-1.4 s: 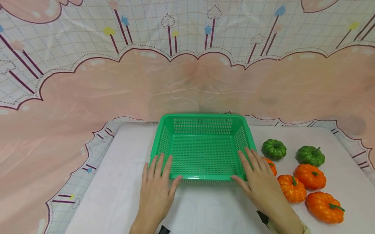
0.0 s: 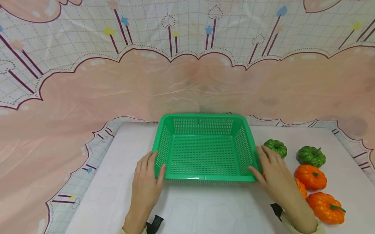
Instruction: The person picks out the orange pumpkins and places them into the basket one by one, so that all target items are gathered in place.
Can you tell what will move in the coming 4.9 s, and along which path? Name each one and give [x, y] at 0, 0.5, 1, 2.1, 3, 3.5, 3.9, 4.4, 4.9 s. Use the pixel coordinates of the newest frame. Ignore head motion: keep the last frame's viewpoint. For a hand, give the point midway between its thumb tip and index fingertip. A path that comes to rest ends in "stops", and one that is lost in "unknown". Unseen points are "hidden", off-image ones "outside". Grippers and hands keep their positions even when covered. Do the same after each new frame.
left hand: [157, 158] [155, 155] [152, 152] stops
right hand: [249, 158] [254, 156] [257, 155] [260, 158] [257, 165] [255, 167] [255, 167] [256, 167] [258, 165]

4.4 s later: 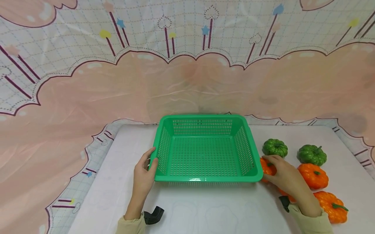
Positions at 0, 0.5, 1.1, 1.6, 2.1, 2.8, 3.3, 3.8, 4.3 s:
small orange pumpkin: [267, 169] [269, 166] [272, 162] [275, 156] [274, 151] [268, 145] [259, 142] [251, 141] [240, 141]
right hand: [256, 167] [258, 165] [261, 159] [267, 153] [266, 149] [260, 143] [250, 140] [242, 140] [231, 140]

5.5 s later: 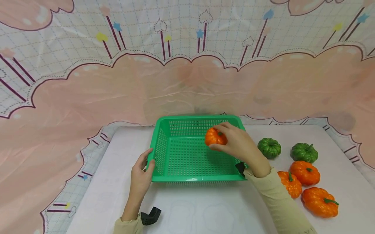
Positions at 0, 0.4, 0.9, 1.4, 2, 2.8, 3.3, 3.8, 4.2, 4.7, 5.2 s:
small orange pumpkin: [216, 138] [209, 138] [203, 138] [197, 140] [190, 141] [187, 143] [186, 144] stops
right hand: [207, 138] [200, 138] [194, 139] [189, 139] [182, 140] [178, 142] [177, 143] [176, 144] [176, 144] [177, 145] [178, 142]

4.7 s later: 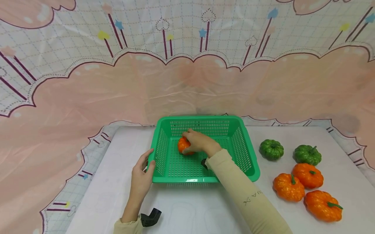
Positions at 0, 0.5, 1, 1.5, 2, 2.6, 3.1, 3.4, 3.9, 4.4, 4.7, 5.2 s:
right hand: [178, 145] [179, 142] [182, 140] [189, 141] [194, 142] [202, 145] [207, 146] [211, 146] [217, 149] [226, 149] [230, 149] [237, 152]

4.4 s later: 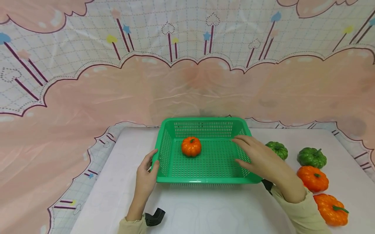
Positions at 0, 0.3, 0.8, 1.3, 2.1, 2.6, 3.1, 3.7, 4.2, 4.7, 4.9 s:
right hand: [229, 150] [233, 150] [241, 153] [251, 156] [264, 161] [273, 168] [279, 174] [282, 180] [280, 182] stops

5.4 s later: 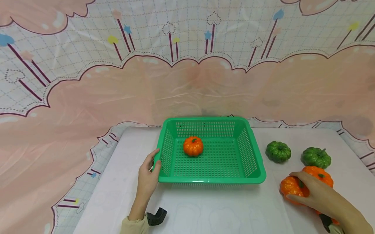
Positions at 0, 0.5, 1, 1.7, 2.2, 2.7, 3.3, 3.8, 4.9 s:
medium orange pumpkin: [295, 189] [296, 186] [295, 183] [293, 171] [287, 165] [277, 158] [263, 154] [255, 150] [240, 147]
right hand: [283, 186] [282, 184] [279, 181] [279, 168] [274, 162] [264, 156] [250, 152] [242, 148] [228, 146]

